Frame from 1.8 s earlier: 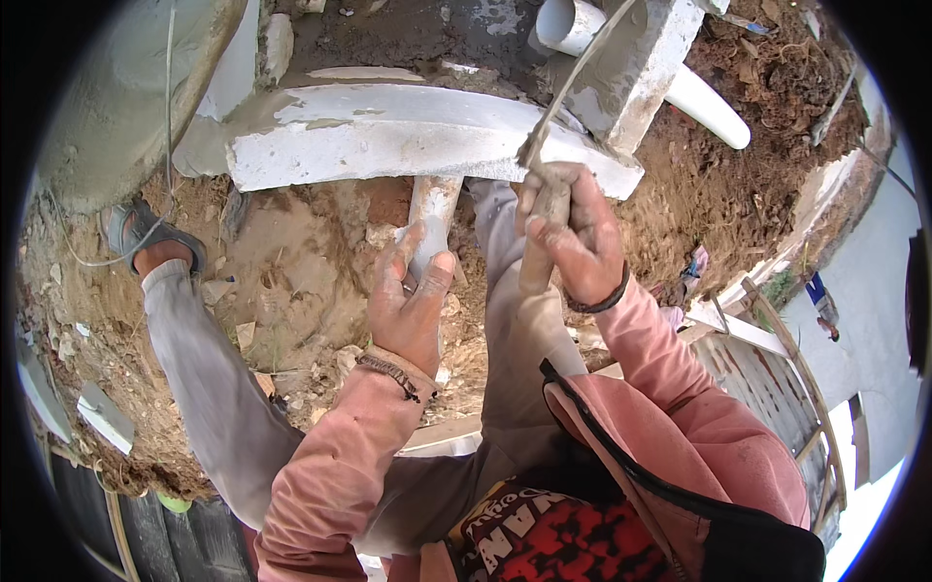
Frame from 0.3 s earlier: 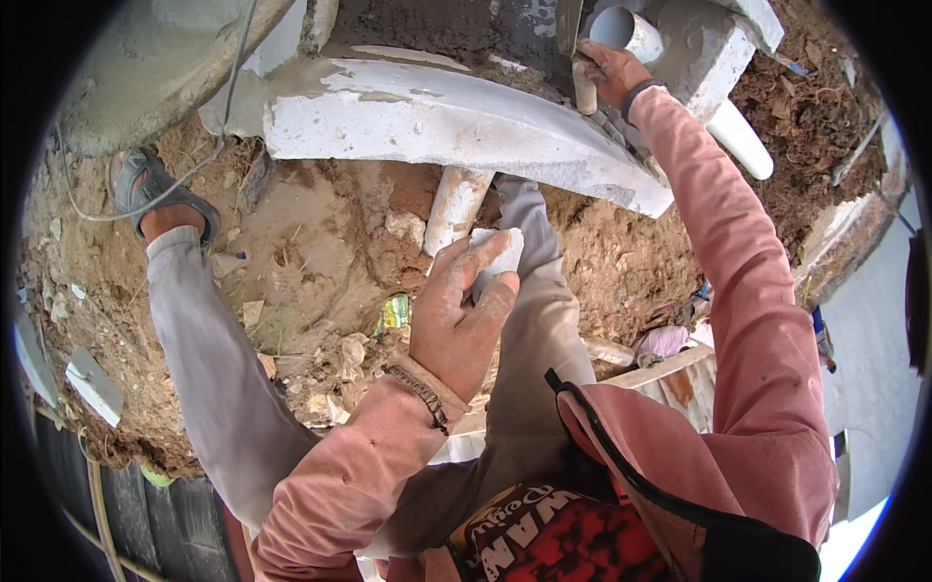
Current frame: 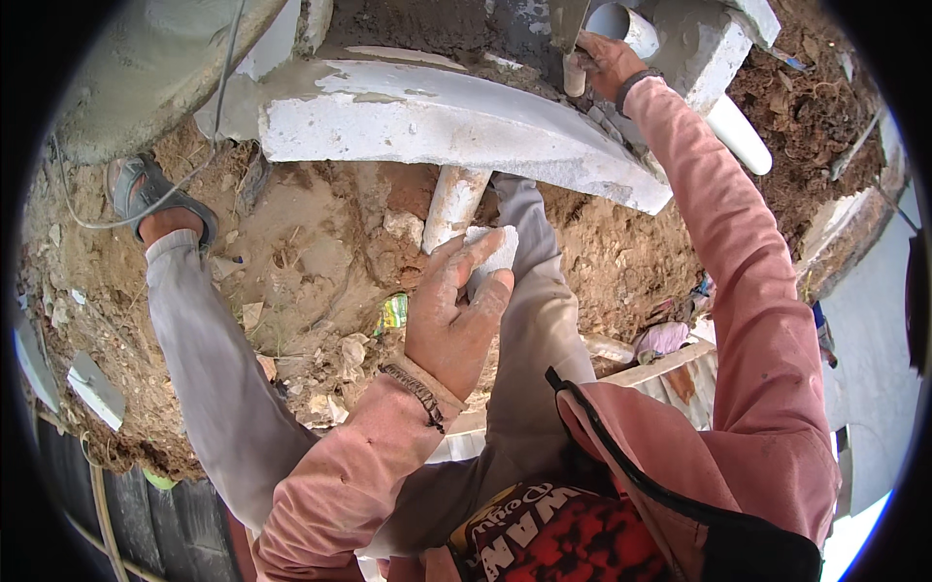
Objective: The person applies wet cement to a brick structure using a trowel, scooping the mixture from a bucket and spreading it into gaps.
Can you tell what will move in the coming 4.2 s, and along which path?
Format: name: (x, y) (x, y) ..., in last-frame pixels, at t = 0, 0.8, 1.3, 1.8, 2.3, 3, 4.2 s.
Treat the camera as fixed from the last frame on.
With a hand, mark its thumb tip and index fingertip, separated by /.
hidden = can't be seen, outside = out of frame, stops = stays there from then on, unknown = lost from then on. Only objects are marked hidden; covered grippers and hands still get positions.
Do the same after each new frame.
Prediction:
cement trowel with wooden handle: (568, 26) (568, 27) (554, 51) (638, 116) (618, 95) (588, 57) (600, 102)
small white brick fragment: (491, 256) (490, 262) (500, 258) (514, 253) (524, 269) (518, 271) (527, 277)
left hand: (501, 277)/(497, 241) (503, 281)/(497, 247) (511, 281)/(506, 243) (526, 280)/(527, 235) (537, 302)/(539, 247) (539, 300)/(534, 250) (545, 301)/(543, 249)
right hand: (572, 62)/(560, 39) (569, 62)/(556, 42) (578, 74)/(570, 58) (677, 151)/(665, 120) (651, 129)/(648, 115) (626, 100)/(623, 89) (643, 125)/(636, 114)

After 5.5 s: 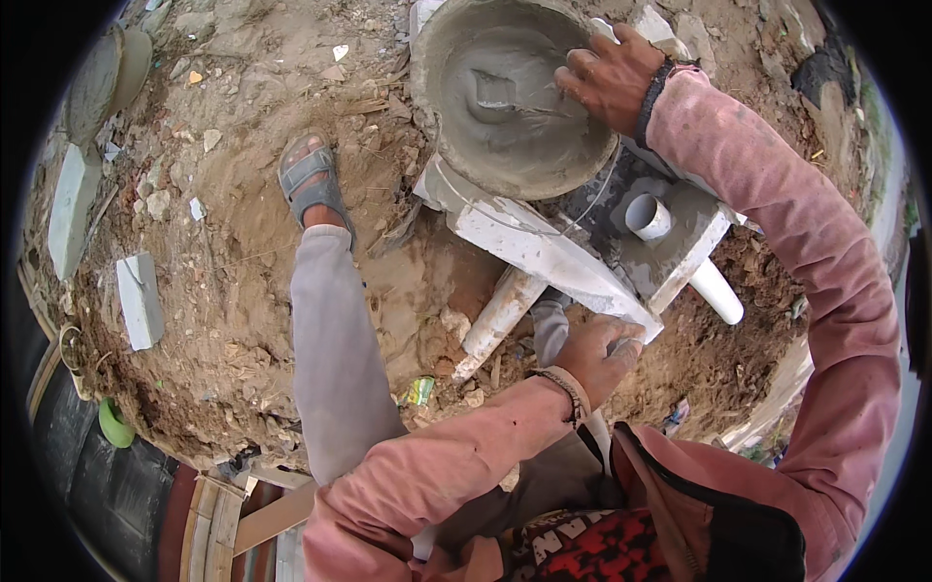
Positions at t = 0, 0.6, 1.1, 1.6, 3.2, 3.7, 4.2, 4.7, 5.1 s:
cement trowel with wooden handle: (517, 102) (598, 130) (676, 271) (652, 296) (681, 283) (553, 100) (525, 119) (665, 238) (661, 269)
small white brick fragment: (623, 346) (627, 354) (614, 378) (621, 365) (631, 376) (634, 373) (642, 369) (622, 374) (614, 386)
left hand: (636, 346)/(635, 332) (643, 352)/(639, 338) (623, 390)/(622, 376) (631, 377)/(629, 363) (640, 390)/(636, 377) (643, 387)/(640, 375) (648, 388)/(644, 375) (626, 392)/(627, 377) (620, 398)/(619, 386)
right hand: (593, 87)/(563, 71) (689, 156)/(653, 116) (721, 253)/(708, 245) (677, 301)/(673, 292) (718, 285)/(711, 274) (661, 99)/(625, 73) (609, 116)/(580, 95) (745, 275)/(730, 233) (706, 266)/(696, 254)

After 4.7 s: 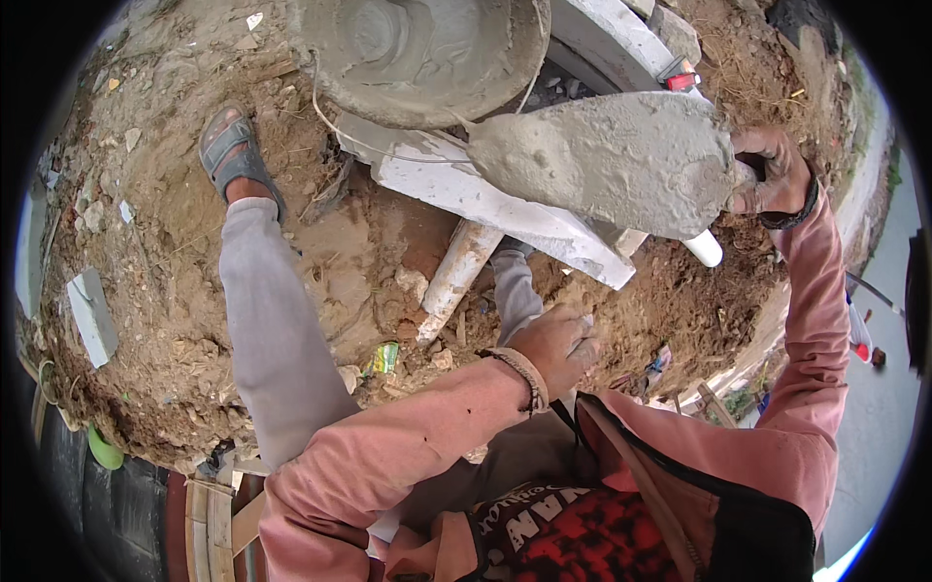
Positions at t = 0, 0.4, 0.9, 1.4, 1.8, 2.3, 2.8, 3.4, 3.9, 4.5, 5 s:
cement trowel with wooden handle: (626, 163) (629, 208) (600, 201) (607, 209) (689, 77) (438, 72) (566, 98) (604, 191) (596, 194) (585, 200) (590, 205)
small white brick fragment: (585, 329) (578, 344) (589, 336) (588, 327) (608, 328) (603, 318) (597, 323) (582, 335) stops
left hand: (591, 351)/(593, 332) (586, 358)/(585, 343) (596, 353)/(593, 341) (600, 344)/(596, 334) (613, 343)/(608, 333) (610, 334)/(598, 333) (605, 343)/(599, 328) (590, 349)/(586, 337) stops
right hand: (732, 208)/(709, 157) (681, 204)/(668, 192) (633, 210)/(626, 199) (640, 221)/(633, 210) (780, 159)/(754, 94) (536, 43)/(504, 18) (699, 136)/(662, 98) (633, 196)/(627, 187) (618, 185)/(613, 177) (608, 204)/(604, 194) (618, 217)/(610, 207)

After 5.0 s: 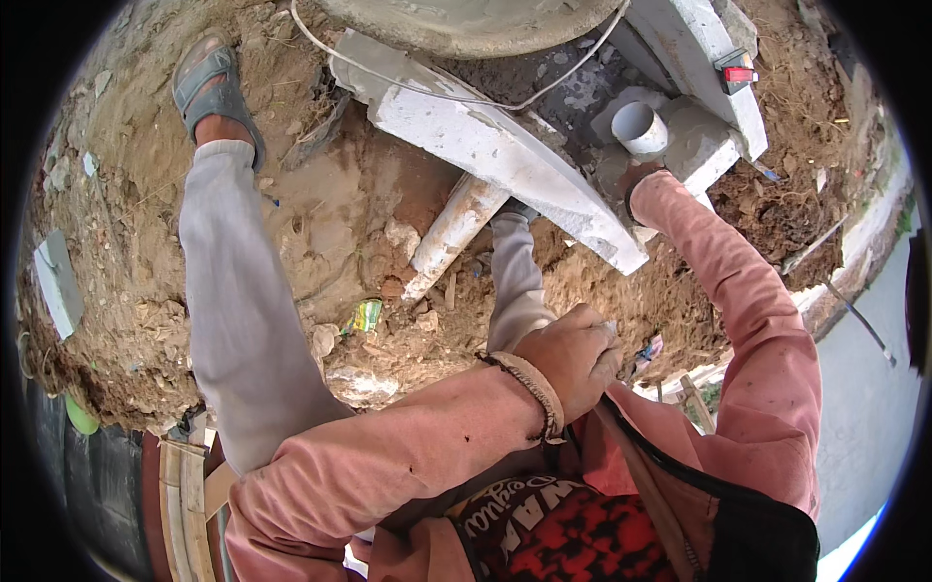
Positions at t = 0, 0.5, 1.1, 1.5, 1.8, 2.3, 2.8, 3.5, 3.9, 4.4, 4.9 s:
cement trowel with wooden handle: (612, 180) (599, 175) (610, 167) (607, 167) (601, 154) (581, 157) (580, 151) (590, 145) hidden hidden hidden
small white brick fragment: (607, 335) (604, 332) (598, 336) (595, 328) (593, 329) (569, 324) (563, 324) (570, 324) (578, 310) (587, 321) (608, 302)
left hand: (616, 359)/(611, 342) (616, 352)/(610, 338) (608, 354)/(603, 339) (606, 347)/(601, 330) (602, 349)/(597, 333) (586, 343)/(584, 327) (578, 342)/(576, 329) (586, 340)/(584, 326) (593, 334)/(590, 319) (602, 337)/(599, 324) (617, 329)/(618, 310)
right hand: (641, 199)/(632, 186) (621, 165)/(618, 160) (631, 140)/(628, 131) (626, 149)/(623, 139) (629, 140)/(628, 129) (610, 157)/(610, 149) (604, 159)/(605, 151) (619, 167)/(618, 155) unknown

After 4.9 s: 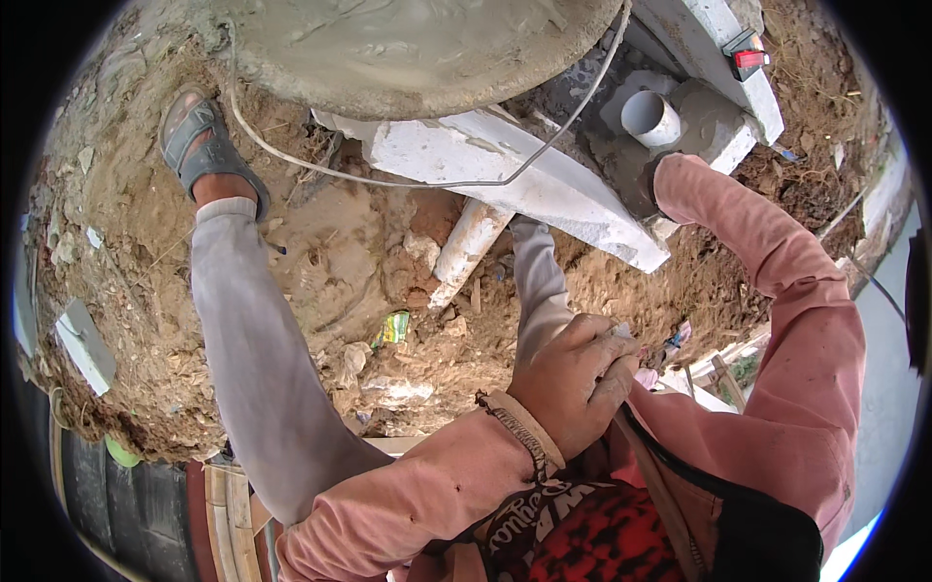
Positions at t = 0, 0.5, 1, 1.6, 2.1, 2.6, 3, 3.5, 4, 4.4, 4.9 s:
cement trowel with wooden handle: hidden hidden hidden hidden hidden hidden (601, 155) (717, 132) outside (510, 6) outside
small white brick fragment: (620, 339) (595, 335) (606, 319) (580, 317) (594, 334) (593, 339) (585, 341) (604, 350) (621, 330) (614, 331) (606, 332)
left hand: (628, 369)/(631, 345) (608, 364)/(615, 335) (619, 359)/(624, 328) (596, 359)/(597, 323) (609, 372)/(610, 337) (603, 366)/(601, 341) (596, 363)/(594, 342) (616, 375)/(614, 348) (639, 360)/(624, 333) (640, 343)/(630, 313) (617, 356)/(609, 331)

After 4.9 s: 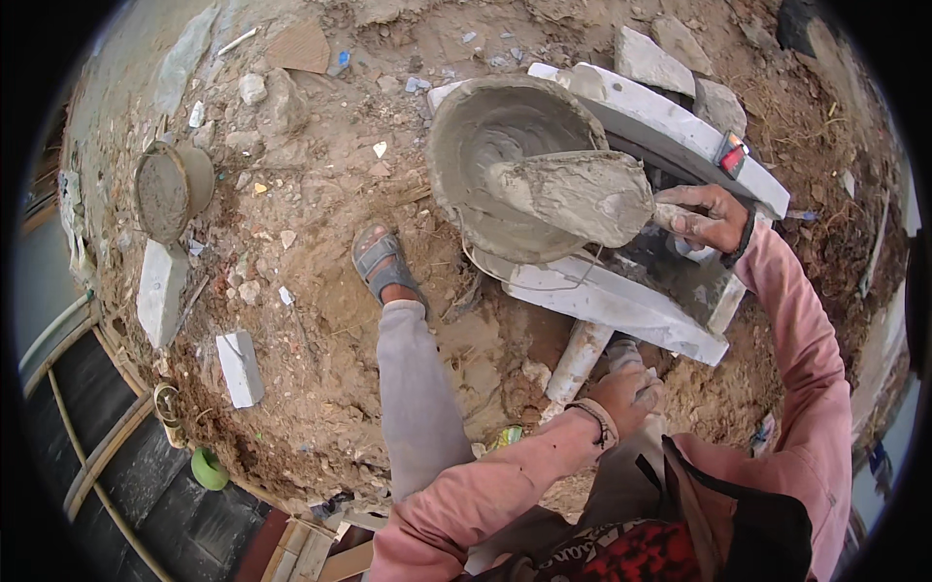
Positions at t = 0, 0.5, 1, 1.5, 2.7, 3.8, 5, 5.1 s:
cement trowel with wooden handle: (590, 196) (679, 286) (688, 283) (687, 288) (678, 282) (526, 188) (550, 157) (551, 157)
small white brick fragment: (648, 380) (636, 401) (636, 403) (636, 404) (634, 384) (403, 186) hidden hidden
cement bucket with wire handle: (517, 167) (517, 167) (517, 167) (517, 167) (517, 167) (517, 167) (523, 188) (526, 190)
left hand: (654, 392)/(652, 382) (644, 414)/(642, 406) (642, 415)/(642, 408) (640, 415)/(640, 409) (638, 403)/(642, 388) (413, 198)/(389, 194) (451, 181)/(436, 164) (452, 180)/(438, 163)
right hand: (674, 224)/(652, 205) (720, 302)/(710, 281) (712, 291)/(701, 281) (714, 296)/(705, 284) (726, 298)/(710, 273) (585, 206)/(584, 198) (591, 130)/(595, 109) (592, 127)/(595, 105)

